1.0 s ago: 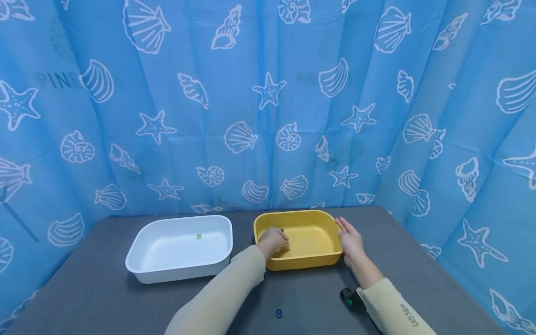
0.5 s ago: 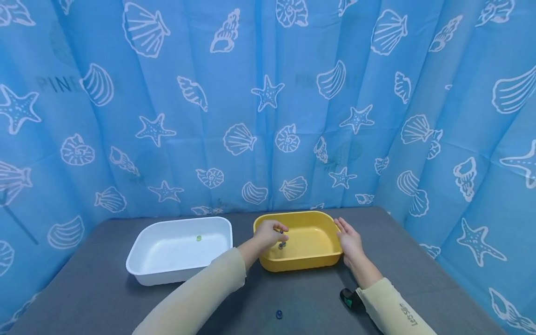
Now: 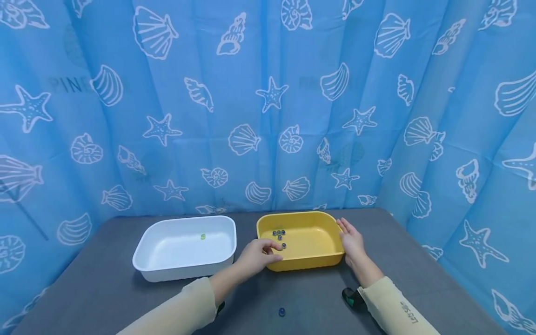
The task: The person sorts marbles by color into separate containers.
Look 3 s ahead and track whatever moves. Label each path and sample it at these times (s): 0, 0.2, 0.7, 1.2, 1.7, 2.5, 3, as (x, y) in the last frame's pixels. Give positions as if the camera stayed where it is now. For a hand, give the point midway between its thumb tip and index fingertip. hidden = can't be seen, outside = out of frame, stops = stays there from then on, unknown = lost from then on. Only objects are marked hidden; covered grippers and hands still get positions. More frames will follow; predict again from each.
dark blue glass marble: (281, 312) (281, 312) (281, 312) (282, 310) (283, 311) (283, 290) hidden
left hand: (291, 256) (290, 269) (292, 302) (292, 312) (294, 315) (294, 292) unknown

